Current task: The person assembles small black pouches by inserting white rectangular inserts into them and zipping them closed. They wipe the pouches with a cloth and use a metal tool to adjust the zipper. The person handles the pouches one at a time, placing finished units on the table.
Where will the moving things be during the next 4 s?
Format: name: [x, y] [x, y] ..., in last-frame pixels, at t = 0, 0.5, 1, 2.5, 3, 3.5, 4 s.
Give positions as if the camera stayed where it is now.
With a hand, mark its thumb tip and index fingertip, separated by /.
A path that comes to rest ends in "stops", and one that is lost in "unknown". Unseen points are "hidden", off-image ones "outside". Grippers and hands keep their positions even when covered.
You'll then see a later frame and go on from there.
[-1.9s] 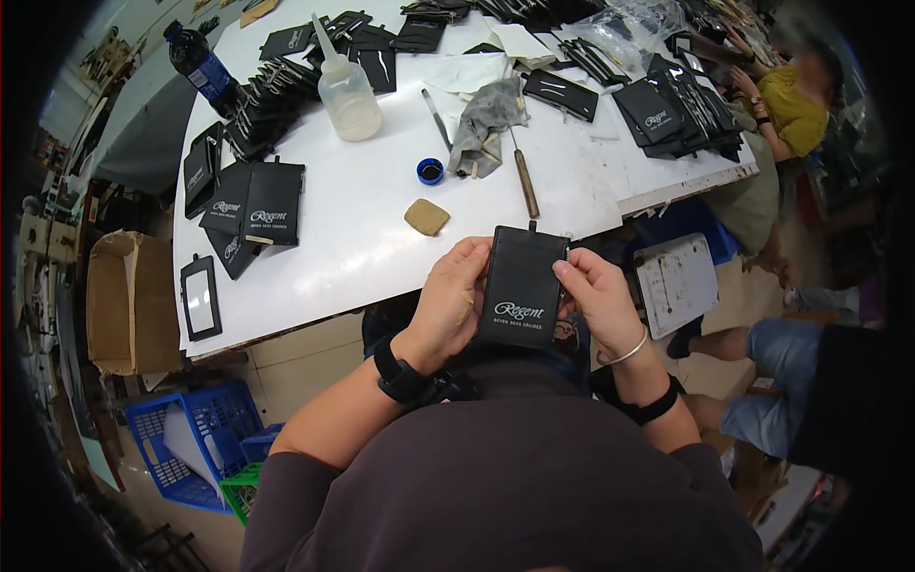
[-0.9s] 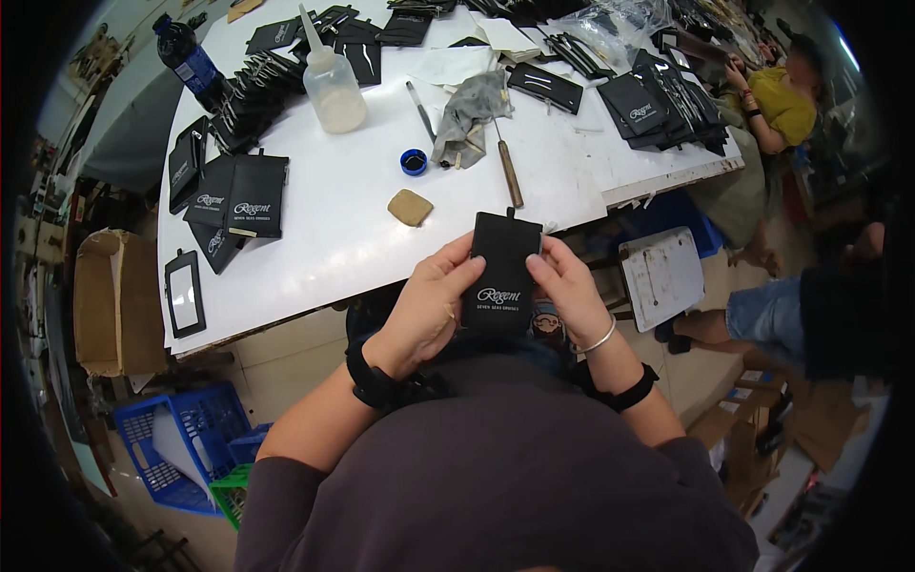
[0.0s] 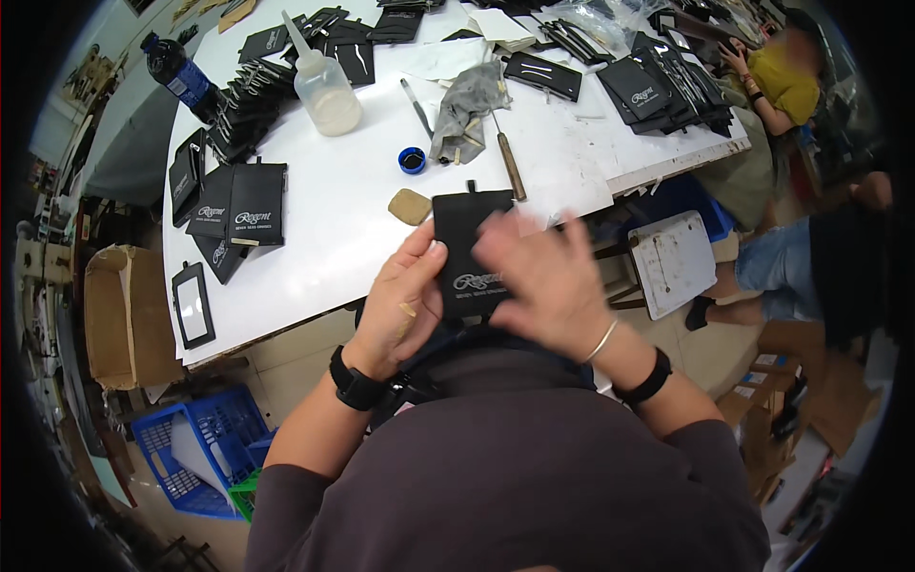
black zippered pouch: [470, 252] [437, 253] [413, 258] [417, 263] [417, 266] [359, 265] [365, 269]
left hand: [441, 244]/[463, 214] [420, 227]/[451, 216] [408, 234]/[463, 232] [371, 222]/[434, 201] [370, 226]/[431, 205] [307, 236]/[364, 209] [318, 236]/[382, 221]
right hand: [497, 307]/[496, 249] [474, 292]/[458, 248] [489, 242]/[484, 226] [490, 372]/[468, 371] [493, 303]/[495, 291] [573, 145]/[575, 146] [479, 64]/[498, 64]

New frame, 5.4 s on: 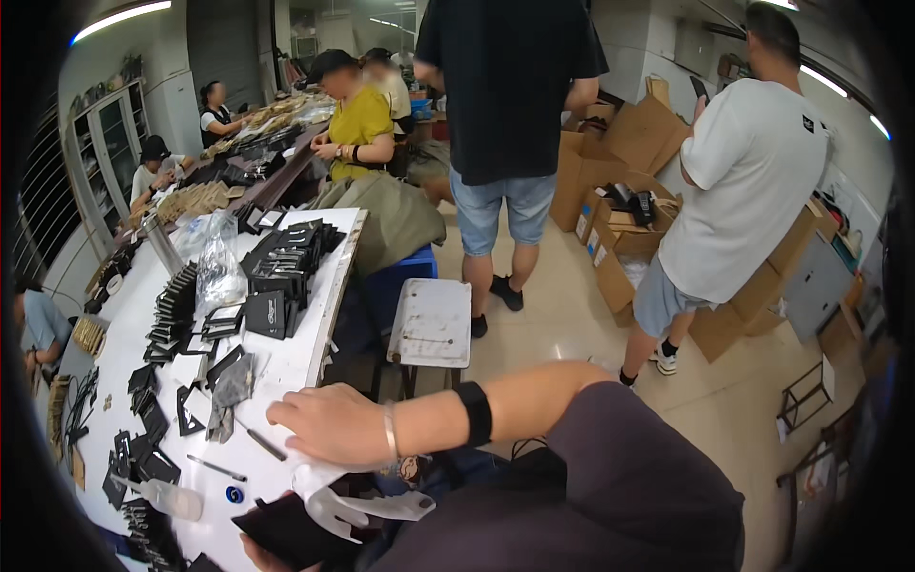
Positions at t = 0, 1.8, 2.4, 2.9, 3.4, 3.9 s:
black zippered pouch: [293, 532] [272, 553] outside outside [227, 552] [227, 552]
white wiping cloth: [332, 493] [282, 508] [136, 505] [221, 481] [202, 503] [195, 559]
blue bottle cap: [234, 495] [234, 495] [234, 495] [234, 495] [223, 504] outside
left hand: [295, 551]/[253, 506] [237, 551]/[258, 516] outside/[247, 549] outside/[262, 549] [230, 569]/[206, 559] outside/[220, 566]
right hand: [300, 456]/[286, 435] [274, 487]/[275, 496] [105, 360]/[117, 368] [251, 488]/[229, 466] [237, 507]/[214, 485] outside/[197, 551]

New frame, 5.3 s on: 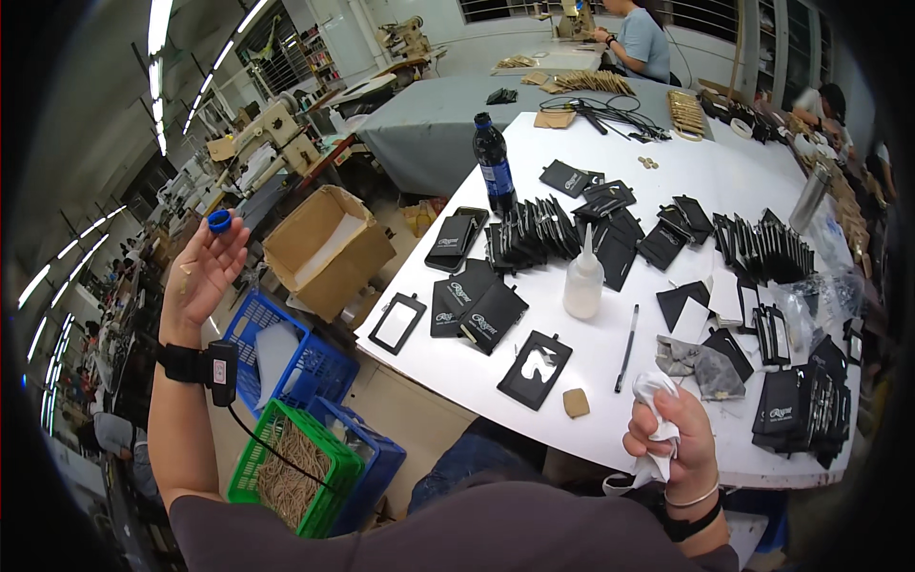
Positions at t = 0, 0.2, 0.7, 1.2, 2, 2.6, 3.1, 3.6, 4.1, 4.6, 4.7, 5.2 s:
white wiping cloth: [658, 426] [699, 423] [783, 359] [637, 471] [618, 434] [632, 411] [669, 411] [663, 427] [639, 439] [645, 417] [648, 407] [585, 399]
blue bottle cap: [219, 220] [201, 226] [227, 122] [469, 111] [491, 110] [471, 111] [484, 116] stops
translucent squeeze bottle: [583, 285] [583, 285] [583, 285] [583, 285] [583, 285] [583, 285] [580, 285] [622, 309] [607, 285] [609, 301] [610, 293] [588, 303]
left hand: [198, 221]/[225, 212] [185, 233]/[208, 218] [226, 108]/[246, 113] [461, 97]/[469, 111] [497, 113]/[492, 109] [480, 116]/[476, 97] [587, 268]/[576, 234] [607, 318]/[639, 286] [594, 299]/[646, 295] [601, 311]/[621, 277] [608, 315]/[611, 271] [515, 364]/[514, 314]
right hand: [666, 390]/[645, 392] [713, 398]/[694, 395] [789, 341]/[769, 345] [654, 451]/[647, 447] [630, 418]/[624, 416] [636, 396]/[623, 391] [719, 389]/[698, 368] [678, 400]/[679, 381] [648, 412]/[655, 390] [659, 391]/[662, 370] [666, 385]/[664, 370] [582, 393]/[586, 385]

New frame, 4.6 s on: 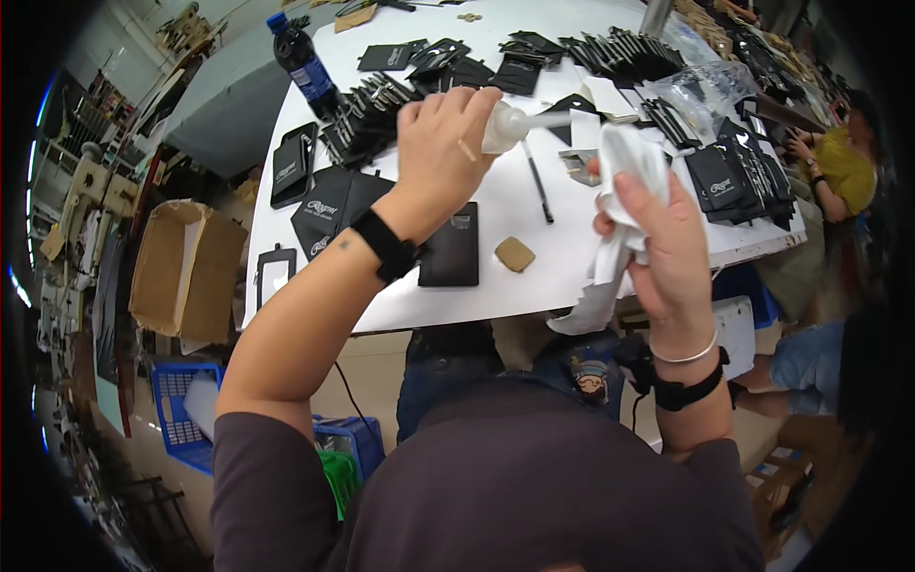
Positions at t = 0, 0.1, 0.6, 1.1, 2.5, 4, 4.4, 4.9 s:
black zippered pouch: [450, 247] [450, 247] [450, 247] [454, 247] [441, 242] [464, 348] [486, 388] [513, 374]
white wiping cloth: [626, 207] [626, 193] [527, 249] [476, 233] [465, 238] [549, 193] stops
translucent squeeze bottle: [493, 126] [487, 124] [466, 149] stops
left hand: [487, 145]/[495, 96] [496, 150]/[476, 103] [422, 256]/[390, 200] [449, 295]/[427, 244] [419, 228]/[417, 245] [442, 308]/[481, 314] [496, 381]/[518, 351] [508, 380]/[532, 349]
right hand: [620, 175]/[605, 157] [626, 163]/[610, 154] [513, 246]/[511, 237] [484, 269]/[483, 263] [475, 259]/[472, 250] [486, 326]/[484, 305] [516, 398]/[512, 369] [540, 402]/[525, 379]

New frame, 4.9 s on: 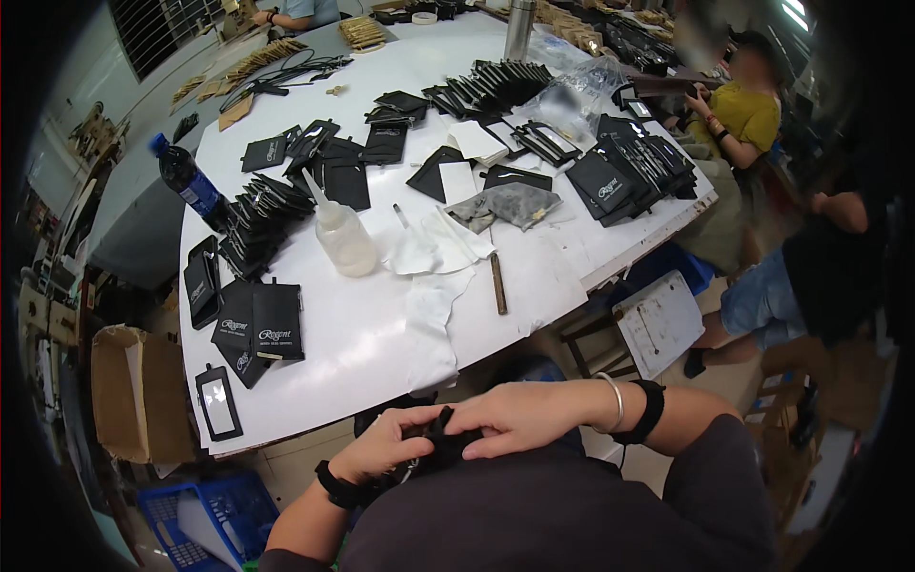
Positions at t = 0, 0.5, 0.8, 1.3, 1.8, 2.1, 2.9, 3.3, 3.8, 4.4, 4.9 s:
black zippered pouch: [440, 439] [370, 394] [366, 398] [416, 430] [426, 445] [427, 433] [407, 437] [432, 447] [432, 451] [444, 420] [438, 410]
white rectangular card: hidden [467, 138] [461, 137] [410, 334] [437, 370] [430, 407] [412, 440] [438, 450] [436, 456] [445, 425] [440, 414]
left hand: [436, 446]/[456, 408] [314, 364]/[386, 349] [309, 362]/[384, 352] [363, 385]/[452, 383] [370, 394]/[467, 404] [368, 378]/[462, 386] [343, 387]/[429, 384] [401, 410]/[450, 386] [409, 411]/[455, 384] [398, 371]/[475, 386] [397, 369]/[463, 369]
right hand: [472, 458]/[454, 440] [482, 154]/[487, 141] [474, 137]/[480, 130] [451, 309]/[420, 268] [462, 346]/[419, 319] [441, 360]/[437, 348] [438, 399]/[428, 393] [457, 417]/[459, 403] [463, 429]/[466, 421] [468, 375]/[463, 376] [464, 354]/[458, 346]

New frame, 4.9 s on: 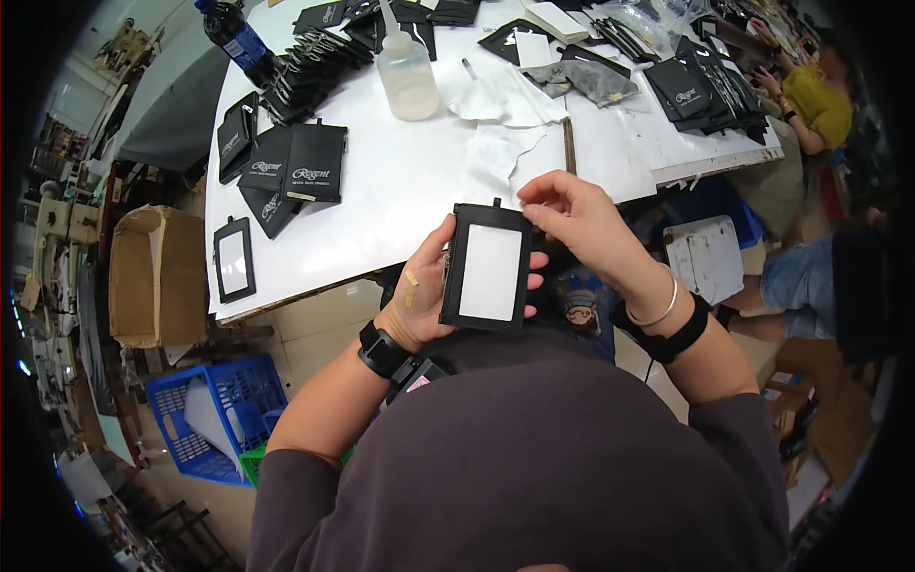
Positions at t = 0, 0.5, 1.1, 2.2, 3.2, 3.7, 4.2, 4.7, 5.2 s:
black zippered pouch: [488, 269] [448, 194] [426, 201] [376, 202] [396, 202] [396, 202] [396, 202] [384, 199] [429, 194]
translucent white foam insert: hidden hidden hidden [671, 152] [535, 230] [537, 250] [546, 289] [510, 227] [458, 177]
left hand: [450, 213]/[525, 225] [466, 204]/[429, 151] [413, 172]/[411, 145] [379, 180]/[346, 139] [518, 238]/[508, 235] [516, 259]/[507, 256] [527, 286]/[525, 272] [391, 214]/[364, 165] [423, 197]/[412, 144]
right hand: [529, 207]/[523, 200] [470, 252]/[490, 228] [484, 292]/[501, 272] [676, 143]/[670, 140] [552, 250]/[550, 256] [592, 247]/[597, 246] [589, 260]/[589, 236] [520, 240]/[497, 175] [441, 215]/[449, 163]

